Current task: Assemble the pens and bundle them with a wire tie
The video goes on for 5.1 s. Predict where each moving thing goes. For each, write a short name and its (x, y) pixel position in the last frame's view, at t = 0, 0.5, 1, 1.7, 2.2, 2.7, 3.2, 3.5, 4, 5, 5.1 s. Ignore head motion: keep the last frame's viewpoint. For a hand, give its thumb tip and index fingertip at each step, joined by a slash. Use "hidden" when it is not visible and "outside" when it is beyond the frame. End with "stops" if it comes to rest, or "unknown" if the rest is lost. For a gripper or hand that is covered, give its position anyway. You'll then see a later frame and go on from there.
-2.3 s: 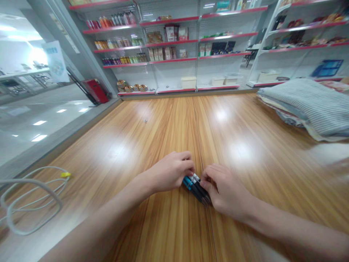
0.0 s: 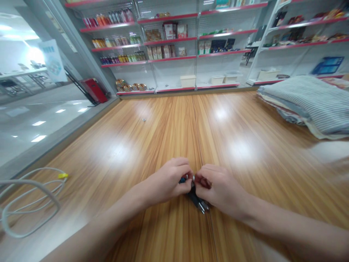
bundle of pens: (193, 189) (192, 192) (192, 191) (192, 191) (191, 193) (190, 197) (189, 194) (189, 194) (190, 200) (185, 205) (185, 207)
thin wire tie: hidden hidden hidden hidden (192, 187) (192, 195) (189, 193) (189, 193) (190, 199) hidden hidden
left hand: (191, 180)/(192, 183) (189, 183)/(191, 183) (189, 182)/(191, 184) (190, 184)/(194, 185) (186, 188)/(189, 188) (186, 195)/(193, 192) (180, 183)/(185, 185) (177, 184)/(185, 188) (182, 192)/(187, 199) (177, 201)/(180, 212) (180, 201)/(181, 214)
right hand: (200, 182)/(205, 188) (198, 184)/(201, 190) (199, 184)/(200, 190) (197, 183)/(199, 189) (200, 185)/(202, 191) (202, 191)/(202, 197) (201, 192)/(199, 196) (203, 191)/(202, 197) (201, 202)/(194, 203) (194, 201)/(198, 205) (194, 200)/(197, 205)

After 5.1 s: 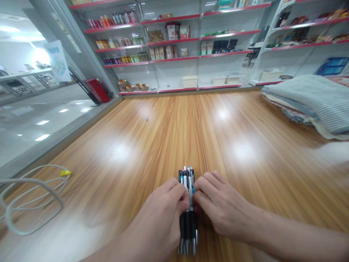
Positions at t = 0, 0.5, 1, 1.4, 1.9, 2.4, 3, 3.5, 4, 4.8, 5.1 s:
bundle of pens: (189, 207) (190, 207) (187, 215) (189, 206) (200, 195) (198, 190) (194, 187) (202, 197) (197, 206) (195, 209) (194, 211)
thin wire tie: hidden (190, 206) (187, 216) hidden hidden hidden hidden (196, 186) (193, 190) hidden hidden
left hand: (184, 201)/(185, 214) (175, 204)/(184, 210) (175, 215)/(179, 228) (190, 189)/(191, 208) (194, 189)/(195, 201) (196, 201)/(201, 209) (191, 200)/(194, 202) (188, 196)/(199, 192) (186, 188)/(184, 200) (199, 197)/(199, 213) (199, 194)/(196, 206)
right hand: (198, 200)/(201, 206) (204, 201)/(204, 207) (200, 211)/(185, 203) (203, 210)/(193, 196) (207, 201)/(201, 205) (206, 192)/(204, 200) (203, 193)/(198, 196) (203, 186)/(205, 191) (204, 190)/(205, 196) (201, 194)/(204, 200) (199, 191)/(201, 197)

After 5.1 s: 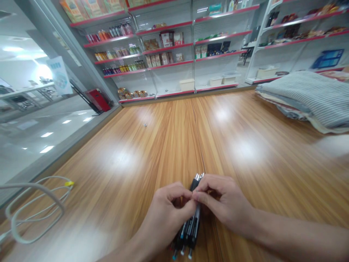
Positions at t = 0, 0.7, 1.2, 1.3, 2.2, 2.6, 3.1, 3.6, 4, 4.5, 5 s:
bundle of pens: (193, 214) (191, 216) (197, 216) (197, 216) (200, 217) (200, 217) (197, 217) (196, 220) (198, 222) stops
thin wire tie: hidden (191, 188) (188, 187) (188, 188) (193, 192) (193, 191) (195, 196) (194, 197) (194, 199) stops
left hand: (197, 197)/(195, 209) (189, 198)/(189, 206) (189, 197)/(191, 205) (190, 197)/(191, 206) (192, 197)/(191, 208) (192, 194)/(190, 203) (192, 196)/(193, 204) (191, 199)/(191, 205) (191, 201)/(191, 209) (193, 199)/(193, 207) (194, 199)/(193, 210)
right hand: (197, 194)/(199, 200) (195, 199)/(196, 202) (196, 198)/(187, 195) (195, 199)/(187, 198) (201, 196)/(200, 203) (204, 198)/(200, 206) (202, 201)/(200, 205) (198, 198)/(200, 205) (199, 204)/(201, 210) (202, 206)/(201, 210) (202, 202)/(204, 209)

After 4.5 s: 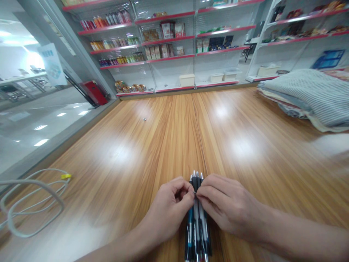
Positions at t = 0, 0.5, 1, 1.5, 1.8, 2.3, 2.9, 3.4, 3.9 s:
left hand: (193, 193)/(193, 201) (194, 193)/(194, 203) (196, 195)/(194, 204) (192, 198)/(189, 209) (193, 202)/(189, 213) (191, 196)/(193, 201) (192, 202)/(193, 207) (191, 210)/(193, 212) (192, 208)/(196, 211)
right hand: (203, 199)/(202, 203) (203, 196)/(204, 202) (203, 196)/(205, 200) (208, 201)/(209, 204) (208, 202)/(208, 204) (206, 202)/(206, 206) (207, 201)/(206, 208) (206, 202)/(204, 206) (206, 205)/(204, 205)

